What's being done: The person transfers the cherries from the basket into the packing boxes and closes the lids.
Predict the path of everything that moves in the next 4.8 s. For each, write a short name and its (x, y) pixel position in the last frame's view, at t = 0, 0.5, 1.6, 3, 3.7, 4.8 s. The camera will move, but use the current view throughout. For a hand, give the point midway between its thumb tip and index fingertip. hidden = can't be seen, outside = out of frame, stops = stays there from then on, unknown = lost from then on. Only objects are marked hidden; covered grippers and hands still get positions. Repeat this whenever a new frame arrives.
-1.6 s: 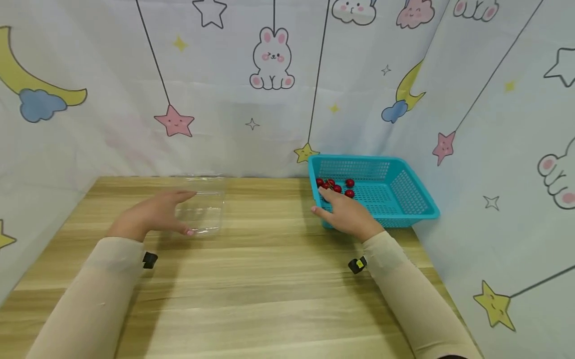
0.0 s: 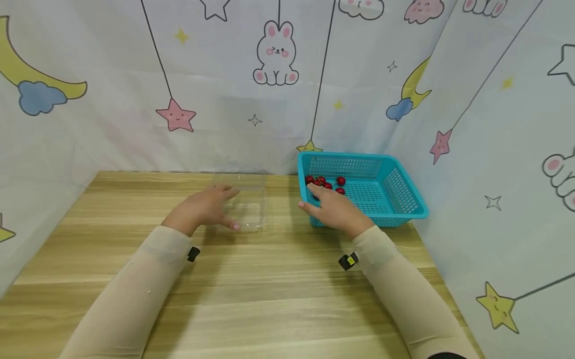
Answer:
red cherry: (341, 181) (341, 181) (340, 181) hidden (270, 178) (241, 215)
right hand: (298, 193) (323, 170) (331, 177) (332, 164) (265, 183) (234, 215)

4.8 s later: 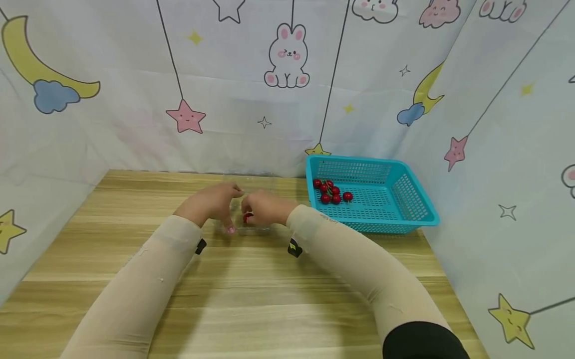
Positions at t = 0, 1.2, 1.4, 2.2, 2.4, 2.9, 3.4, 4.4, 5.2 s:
red cherry: (248, 217) (256, 226) stops
red cherry: (348, 196) (348, 196) (348, 196) (347, 197) (347, 197) (350, 189) (328, 170) (246, 216) (238, 226)
right hand: (241, 217) (332, 176) (337, 183) (339, 197) (339, 198) (342, 190) (321, 172) (242, 216) (241, 210)

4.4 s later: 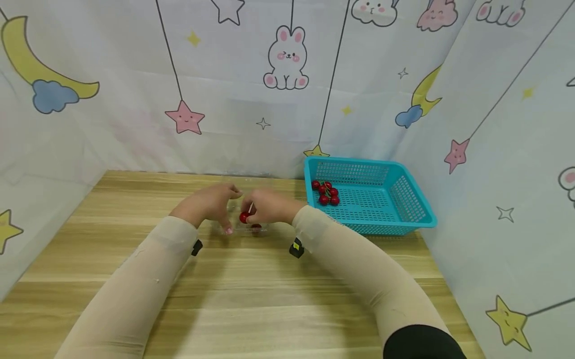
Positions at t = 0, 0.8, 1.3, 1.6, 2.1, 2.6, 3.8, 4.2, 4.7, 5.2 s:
red cherry: (244, 216) (234, 228) stops
red cherry: (334, 192) (334, 192) (334, 192) (334, 192) (334, 192) (333, 192) (307, 174) (267, 194) (257, 221) (242, 225)
right hand: (241, 217) (240, 210) (289, 174) (312, 171) (325, 184) (326, 191) (298, 173) (262, 198) (251, 220) (241, 225)

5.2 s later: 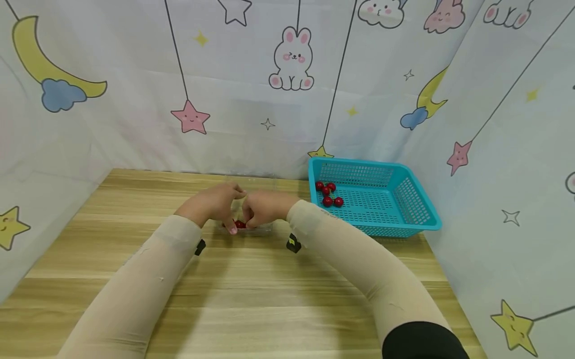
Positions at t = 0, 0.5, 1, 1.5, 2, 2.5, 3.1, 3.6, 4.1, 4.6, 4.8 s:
red cherry: (339, 201) (339, 201) (339, 201) (339, 201) (339, 201) (340, 202) (339, 202) (341, 194) (328, 177) (277, 200) (264, 210)
right hand: (244, 225) (247, 215) (290, 181) (320, 179) (330, 190) (332, 200) (329, 202) (333, 193) (322, 178) (273, 203) (260, 212)

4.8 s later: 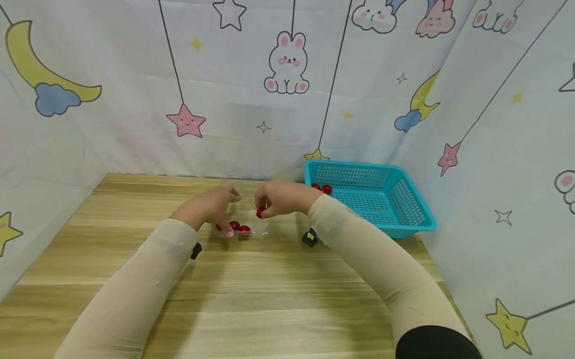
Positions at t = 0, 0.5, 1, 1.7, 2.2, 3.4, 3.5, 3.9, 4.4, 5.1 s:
red cherry: (261, 212) (260, 227) stops
red cherry: (327, 189) (327, 189) (327, 189) (327, 189) (327, 189) (329, 188) (329, 189) (331, 185) (312, 168) (248, 212)
right hand: (257, 215) (254, 229) (252, 227) (287, 185) (320, 178) (322, 194) (322, 195) (324, 193) (304, 175) (244, 212)

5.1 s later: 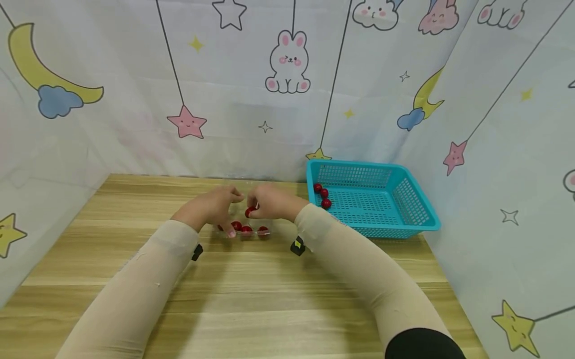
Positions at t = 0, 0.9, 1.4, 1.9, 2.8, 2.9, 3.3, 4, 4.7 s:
red cherry: (250, 212) (234, 220) stops
red cherry: (324, 193) (324, 193) (324, 193) (324, 193) (325, 192) (325, 192) (325, 191) (322, 175) (261, 204)
right hand: (246, 213) (231, 218) (260, 195) (306, 172) (315, 192) (315, 193) (318, 193) (315, 174) (258, 206)

